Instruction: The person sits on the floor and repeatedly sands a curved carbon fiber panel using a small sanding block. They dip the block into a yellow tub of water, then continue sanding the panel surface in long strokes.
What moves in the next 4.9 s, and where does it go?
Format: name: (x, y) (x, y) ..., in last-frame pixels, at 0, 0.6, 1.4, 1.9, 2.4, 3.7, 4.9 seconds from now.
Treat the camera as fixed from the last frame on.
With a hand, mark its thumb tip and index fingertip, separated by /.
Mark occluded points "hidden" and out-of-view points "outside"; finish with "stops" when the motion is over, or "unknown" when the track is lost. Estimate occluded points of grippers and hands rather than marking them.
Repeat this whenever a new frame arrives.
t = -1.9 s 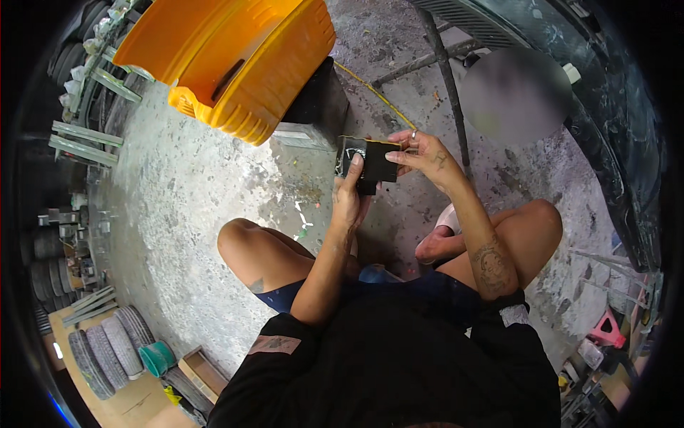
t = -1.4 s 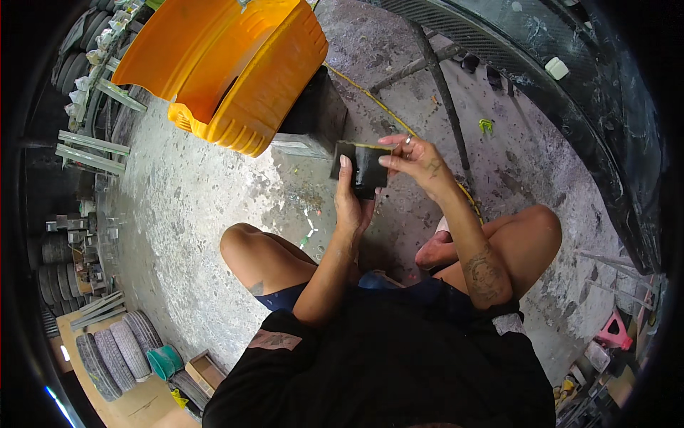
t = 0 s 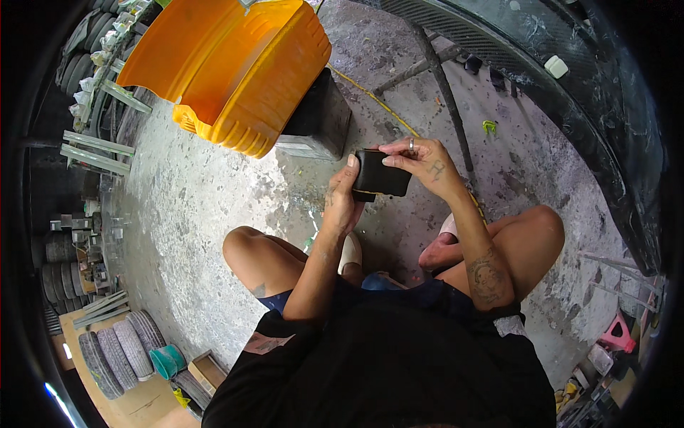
black sanding block: (366, 187) (366, 183) (383, 157) (246, 26) hidden (364, 155) (443, 54)
dark sandpaper sheet: (382, 173) (378, 169) (384, 152) (246, 24) hidden (364, 153) (443, 52)
left hand: (351, 156)/(377, 151) (359, 152)/(383, 154) (388, 157)/(380, 159) (260, 26)/(247, 31) (268, 64)/(269, 64) (372, 157)/(367, 144) (462, 57)/(447, 38)
right hand: (388, 160)/(384, 152) (388, 152)/(398, 138) (392, 156)/(392, 140) (404, 149)/(416, 130) (393, 152)/(407, 131) (482, 98)/(485, 69) (553, 88)/(541, 56)

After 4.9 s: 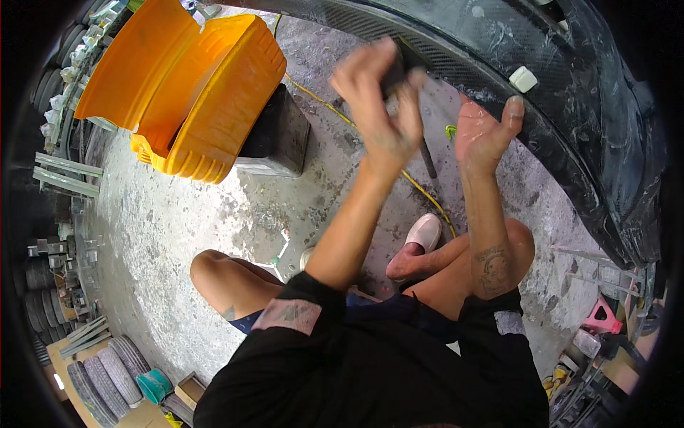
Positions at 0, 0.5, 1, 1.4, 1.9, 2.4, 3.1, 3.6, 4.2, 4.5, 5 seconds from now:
black sanding block: (393, 71) (380, 36) (321, 23) (356, 27) (406, 38) outside (283, 1) (276, 12) (278, 19) (275, 21) (339, 40)
dark sandpaper sheet: (393, 68) (380, 34) (321, 20) (356, 25) (407, 36) outside outside (276, 11) (277, 18) (275, 21) (340, 39)
left hand: (416, 71)/(397, 53) (412, 50)/(386, 19) (345, 5)/outside (337, 133)/(328, 126) (407, 40)/(386, 6) outside outside (318, 6)/outside (297, 10)/(272, 1) (293, 8)/(266, 2) (354, 40)/(329, 28)
right hand: (521, 98)/(508, 61) (527, 99)/(513, 59) (522, 100)/(507, 59) (418, 154)/(418, 102) unknown

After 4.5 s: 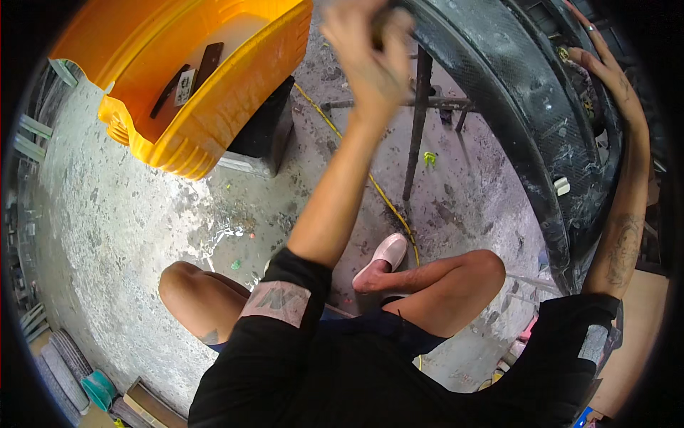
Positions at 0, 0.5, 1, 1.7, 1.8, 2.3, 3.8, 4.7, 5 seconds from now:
black sanding block: (381, 27) (443, 89) (418, 57) (445, 82) (385, 10) (451, 78) (448, 84) (242, 19) hidden
dark sandpaper sheet: (381, 26) (444, 88) (418, 54) (446, 81) (385, 7) (451, 75) (449, 83) (243, 18) hidden
left hand: (406, 24)/(387, 1) (454, 94)/(445, 74) (438, 74)/(424, 43) (435, 62)/(433, 40) (417, 25)/outside (453, 81)/(446, 56) (444, 75)/(437, 46) (257, 28)/(240, 27) (231, 64)/(224, 60)
right hand: (581, 49)/(573, 21) (575, 54)/(561, 3) (575, 56)/(561, 1) (585, 54)/(570, 8) (581, 51)/(565, 2) (574, 54)/(562, 8) (577, 52)/(567, 8) (564, 61)/(562, 9) (559, 66)/(568, 11)

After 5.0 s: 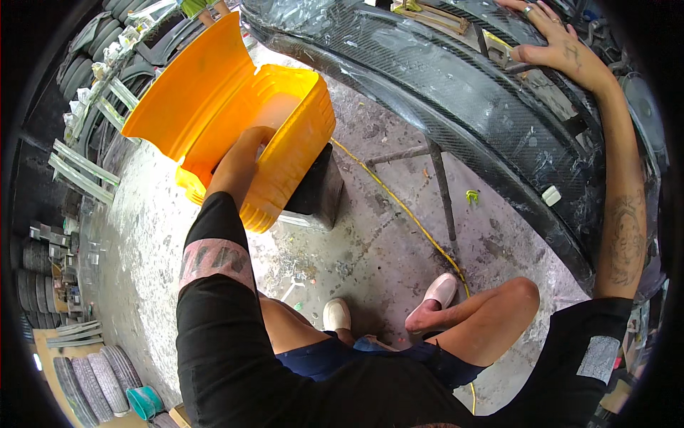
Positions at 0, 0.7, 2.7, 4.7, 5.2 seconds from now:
black sanding block: hidden hidden (420, 129) (402, 119) (399, 86)
dark sandpaper sheet: hidden hidden (421, 128) (402, 118) (398, 84)
left hand: (281, 133)/(275, 129) (359, 224)/(355, 215) (419, 129)/(402, 103) (419, 118)/(390, 99) (421, 98)/(394, 73)
right hand: (513, 73)/(509, 3) (500, 44)/outside (529, 51)/outside (528, 47)/outside (527, 59)/outside

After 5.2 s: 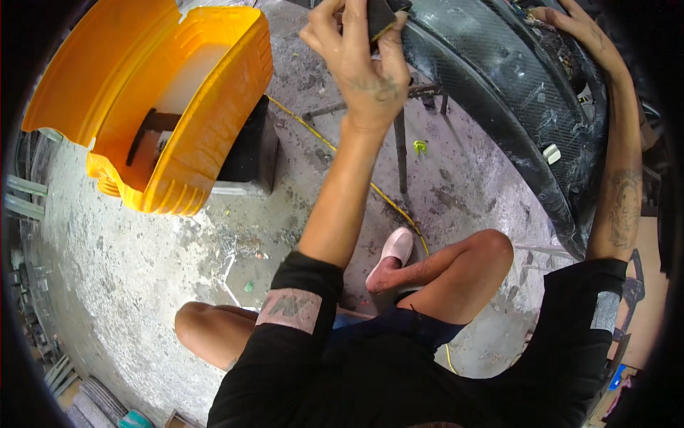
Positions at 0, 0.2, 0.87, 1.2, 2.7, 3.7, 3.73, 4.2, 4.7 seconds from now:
black sanding block: (381, 18) (396, 60) (335, 30) (351, 36) (152, 113) (151, 128) (152, 126) (157, 128) (163, 122)
dark sandpaper sheet: (381, 16) (397, 59) (334, 28) (349, 33) (152, 112) (152, 126) (153, 125) (157, 127) (163, 120)
left hand: (405, 36)/(382, 1) (409, 65)/(392, 34) (386, 54)/(369, 27) (382, 43)/(357, 18) (162, 115)/(154, 97) (156, 130)/(140, 114) (158, 129)/(143, 113) (164, 129)/(152, 112) (173, 128)/(159, 107)
right hand: (537, 22)/outside (524, 18)/outside (536, 16)/outside (536, 13)/outside (517, 9)/outside (453, 155)/(478, 86) (469, 161)/(492, 98) (546, 177)/(547, 154) (541, 163)/(547, 149)

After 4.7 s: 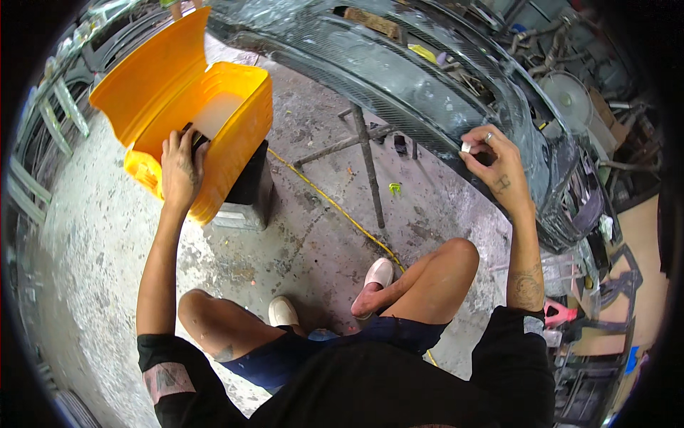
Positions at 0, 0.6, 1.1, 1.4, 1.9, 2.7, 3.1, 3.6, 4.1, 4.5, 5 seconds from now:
black sanding block: (197, 138) (195, 136) (197, 135) (199, 132) (195, 122) (246, 115) (273, 112) (296, 170) (280, 159) (284, 202) (300, 223)
dark sandpaper sheet: (197, 137) (195, 134) (197, 132) (199, 130) (194, 121) (246, 114) (273, 111) (296, 169) (279, 158) (283, 200) (299, 221)
small white soap bar: (466, 147) hidden hidden hidden (418, 101) (418, 101) (418, 101) (418, 101) (418, 101) (418, 101) hidden
left hand: (203, 144)/(195, 127) (204, 142)/(192, 126) (204, 141)/(192, 128) (207, 137)/(196, 124) (203, 123)/(192, 120) (217, 119)/(214, 113) (277, 122)/(280, 113) (301, 160)/(300, 164) (265, 151)/(281, 146) (268, 193)/(281, 189) (285, 218)/(294, 212)
right hand: (467, 153)/(469, 141) (318, 76)/(314, 73) (295, 58)/(294, 57) (418, 90)/(414, 82) (434, 104)/(426, 84) (326, 211)/(323, 204) (307, 180)/(284, 191) (307, 210)/(279, 218) (308, 197)/(299, 195) (279, 114)/(267, 123) (201, 167)/(215, 166)

